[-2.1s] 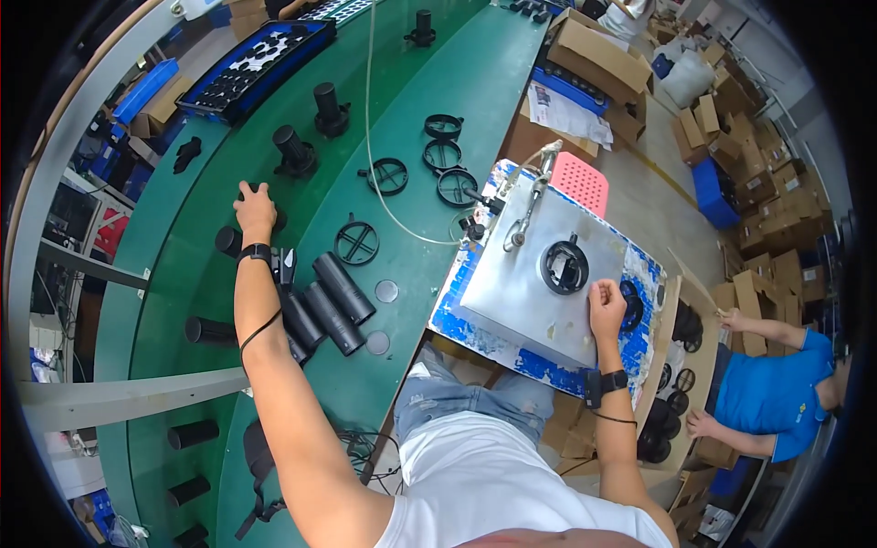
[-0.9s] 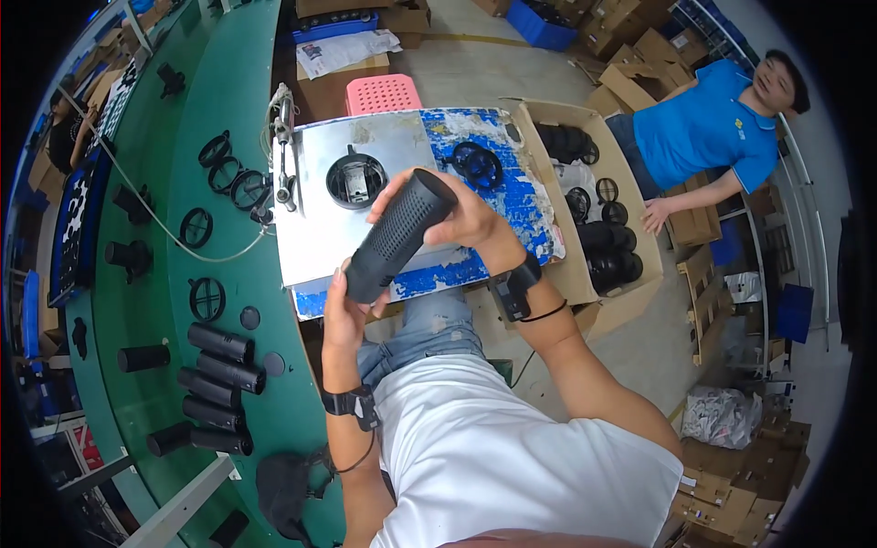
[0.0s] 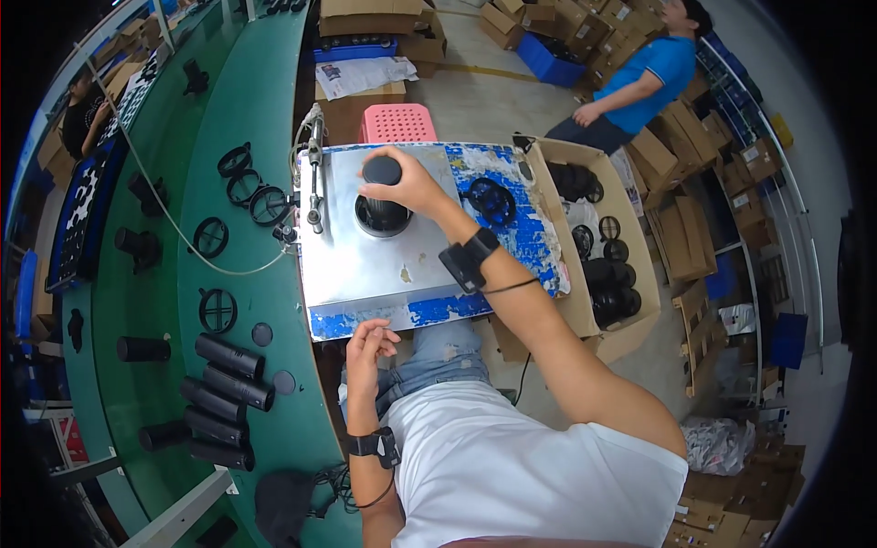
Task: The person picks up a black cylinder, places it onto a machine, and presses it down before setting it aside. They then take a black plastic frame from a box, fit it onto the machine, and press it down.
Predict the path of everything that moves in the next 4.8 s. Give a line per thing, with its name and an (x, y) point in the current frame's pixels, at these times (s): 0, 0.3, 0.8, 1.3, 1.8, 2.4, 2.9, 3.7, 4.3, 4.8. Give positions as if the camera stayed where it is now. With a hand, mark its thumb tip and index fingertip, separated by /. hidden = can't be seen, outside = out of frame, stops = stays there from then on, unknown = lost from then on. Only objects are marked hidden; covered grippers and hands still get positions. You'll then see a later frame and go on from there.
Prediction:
black cylinder: (382, 185) (383, 180) (381, 182) (389, 174) (487, 60) (198, 357) (132, 351) (157, 330) stops
black plastic ring frame: (382, 214) (382, 214) (382, 214) (382, 214) (387, 121) (239, 352) (215, 345) (174, 331) stops
black plastic ring frame: (488, 200) (488, 200) (488, 200) (488, 200) (488, 200) (488, 200) (488, 200) (488, 200) (503, 196) (398, 267)
left hand: (378, 328)/(387, 323) (378, 324)/(387, 320) (265, 223)/(268, 216) (270, 213)/(264, 210) (222, 212)/(219, 191) (225, 348)/(192, 336) (142, 334)/(126, 355) (292, 332)/(281, 320) (368, 327)/(367, 318) (403, 280)/(389, 248)
right hand: (361, 191)/(372, 166) (363, 180)/(379, 164) (362, 185)/(377, 167) (361, 185)/(377, 166) (373, 108)/(410, 61) (412, 293)/(401, 276) (443, 237)/(443, 232) (518, 233)/(524, 223) (515, 204)/(511, 204) (445, 282)/(446, 246)

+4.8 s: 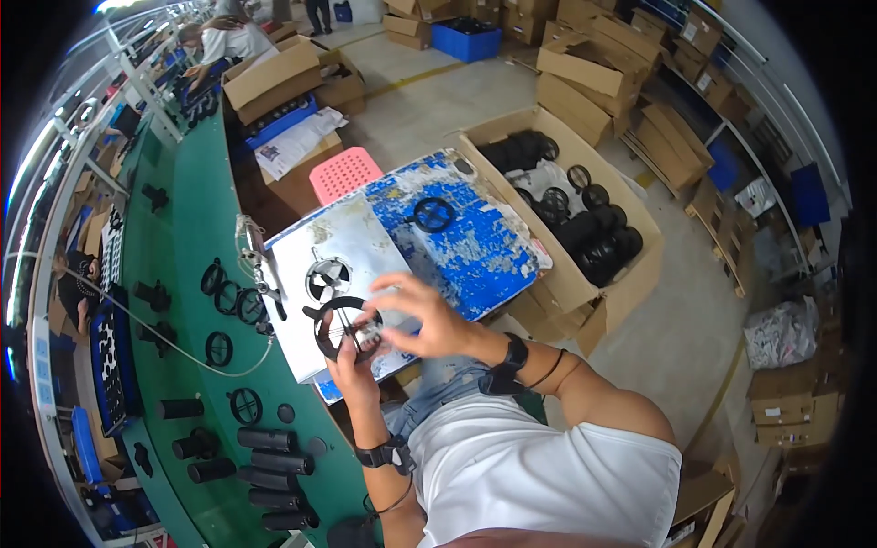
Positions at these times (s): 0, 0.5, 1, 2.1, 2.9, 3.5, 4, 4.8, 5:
black plastic ring frame: (345, 329) (354, 338) (346, 312) (333, 272) stops
left hand: (352, 339)/(338, 312) (343, 343)/(341, 346) (345, 325)/(329, 316) (322, 274)/(305, 260) (314, 287)/(301, 270) (247, 288)/(253, 293) (314, 302)/(307, 289) (355, 291)/(337, 292) (354, 295)/(338, 298)
right hand: (387, 327)/(371, 297) (360, 348)/(354, 325) (354, 310)/(346, 288) (337, 294)/(339, 241) (335, 306)/(332, 247) (338, 304)/(332, 248) (331, 278)/(329, 242) (339, 261)/(332, 249) (340, 264)/(334, 252)

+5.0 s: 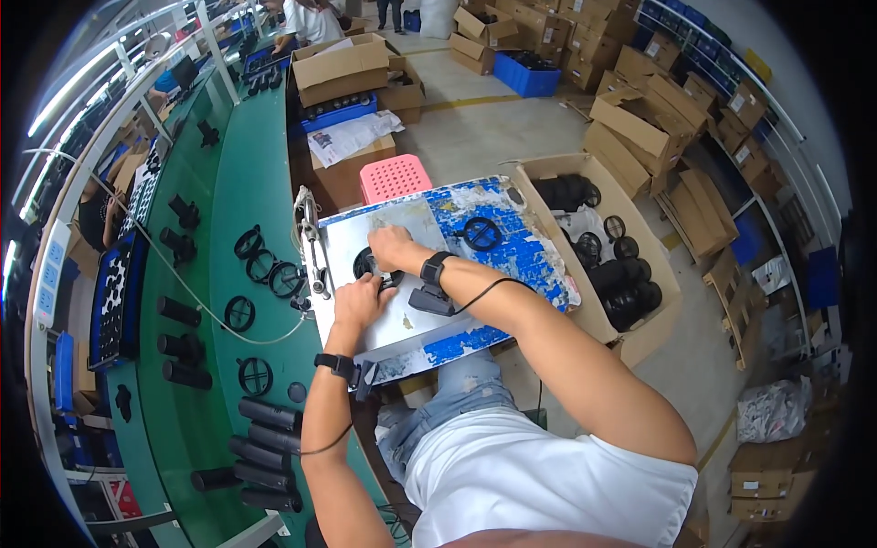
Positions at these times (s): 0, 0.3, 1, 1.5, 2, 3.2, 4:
black cylinder: (180, 311) (180, 311) (180, 311) (174, 302) (214, 351) (382, 233) (374, 246)
left hand: (395, 291)/(377, 291) (401, 286)/(383, 279) (169, 300)/(168, 301) (178, 283)/(168, 272) (217, 363)/(196, 338) (400, 363)/(413, 356) (392, 370)/(405, 365)
right hand: (385, 260)/(380, 248) (389, 252)/(395, 241) (440, 253)/(446, 257) (448, 249)/(453, 253) (389, 259)/(385, 251) (370, 239)/(372, 212) (360, 258)/(365, 232)

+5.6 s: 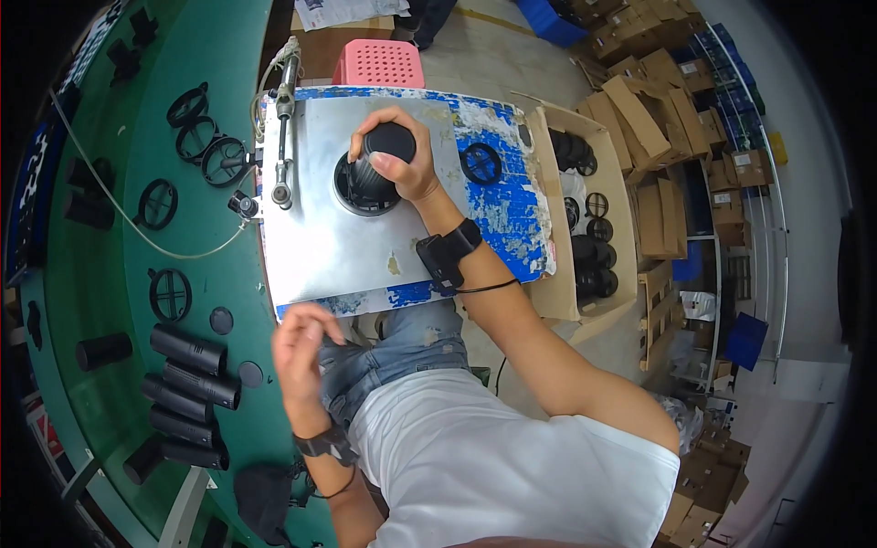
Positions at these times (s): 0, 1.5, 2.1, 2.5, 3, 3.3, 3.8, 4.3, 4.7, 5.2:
black cylinder: (382, 158) (250, 469) (118, 393) stops
black plastic ring frame: (366, 185) (295, 390) (128, 389) stops
black plastic ring frame: (481, 163) (481, 163) (481, 163) (481, 163) (470, 164) (503, 175) (438, 283) (381, 275) (393, 274) (376, 258)
left hand: (310, 320)/(322, 315) (311, 367)/(210, 309) (91, 380)/(85, 396) (99, 346)/(80, 345) (311, 336)/(305, 321) (386, 320)/(378, 297) (410, 259)/(406, 232) (404, 299)/(347, 250) (355, 278)/(369, 280) (392, 276)/(365, 246)
right hand: (370, 160)/(360, 133) (355, 402)/(293, 261) (406, 208)/(408, 188) (434, 191)/(438, 180) (463, 189)/(469, 178) (481, 213)/(491, 210) (465, 279)/(461, 241) (400, 336)/(401, 290) (401, 290)/(401, 248) (397, 274)/(395, 232)

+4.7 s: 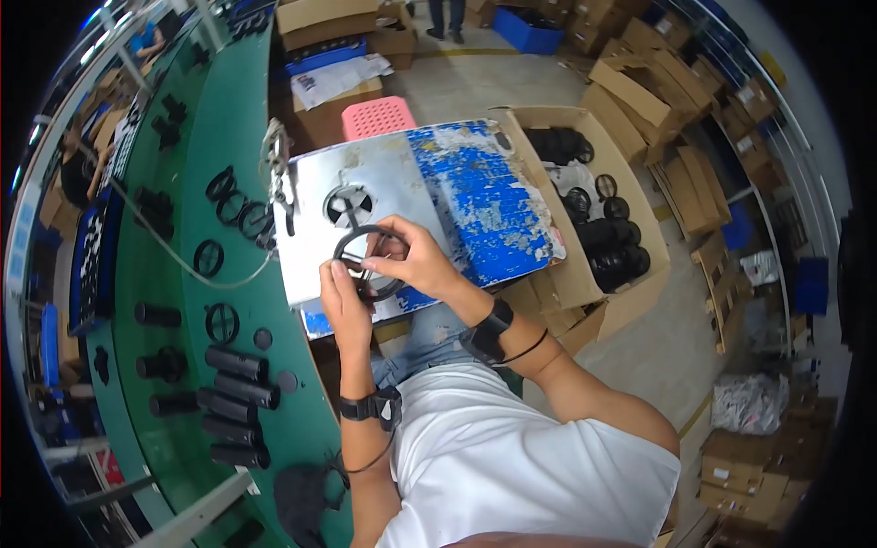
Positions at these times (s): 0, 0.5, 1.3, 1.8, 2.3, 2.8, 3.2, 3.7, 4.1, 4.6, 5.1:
black cylinder: (153, 225) (153, 225) (153, 225) (153, 225) (153, 225) (153, 225) (153, 225) (153, 225) (153, 225) (162, 195) (117, 232)
black plastic ring frame: (370, 262) (358, 256) (354, 201) (347, 206) (352, 204) (349, 204) (354, 204) (357, 200) (342, 203) stops
left hand: (334, 264)/(351, 268) (370, 264)/(346, 244) (342, 199)/(332, 177) (326, 210)/(321, 201) (247, 205)/(252, 212) (317, 211)/(318, 200) (356, 233)/(347, 220) (366, 226)/(355, 223) (117, 253)/(122, 252) (159, 181)/(148, 170) (104, 224)/(96, 216)
right hand: (369, 267)/(365, 237) (374, 261)/(366, 229) (362, 201)/(360, 175) (351, 236)/(364, 179) (353, 234)/(369, 177) (349, 211)/(360, 178) (367, 192)/(363, 184) (367, 188)/(368, 176) (417, 182)/(420, 186) (423, 195)/(430, 200) (408, 191)/(416, 195)

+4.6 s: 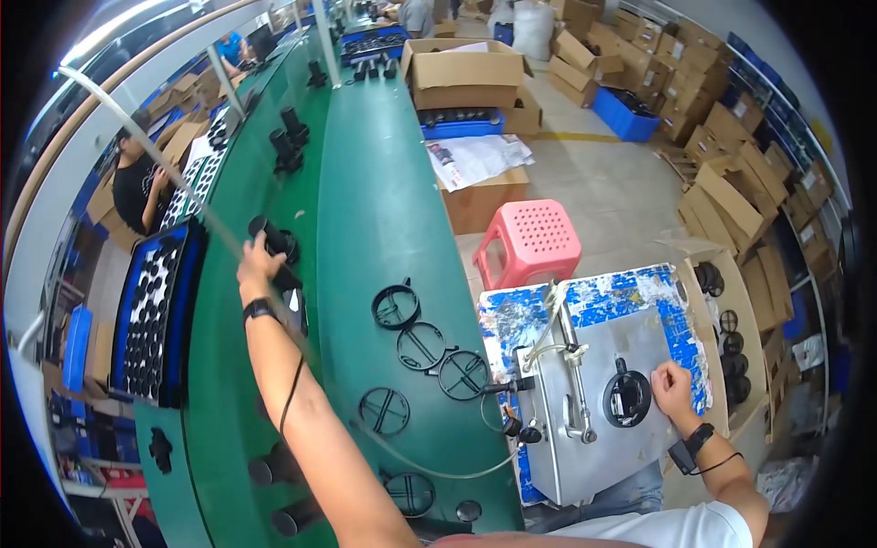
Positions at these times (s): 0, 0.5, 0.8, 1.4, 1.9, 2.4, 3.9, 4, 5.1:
black cylinder: (281, 274) (226, 341) (361, 544) (621, 429) (615, 339) (571, 328) (641, 288) (558, 349) (285, 465)
black plastic ring frame: (626, 397) (626, 397) (626, 397) (626, 397) (626, 397) (626, 397) (635, 353) (571, 422) (304, 467)
left hand: (282, 257)/(263, 233) (204, 333)/(187, 314) outside (639, 522)/(637, 492) (612, 504)/(622, 489) (594, 505)/(601, 496) (519, 479)/(507, 456) (598, 531)/(593, 513) (256, 426)/(220, 422)
right hand: (656, 373)/(661, 380) (645, 369)/(649, 372) (653, 408)/(654, 400) (699, 496)/(675, 458) (655, 399)/(672, 349) (606, 382)/(640, 347) (779, 459)/(781, 394) (736, 527)/(744, 466) (656, 407)/(658, 389)

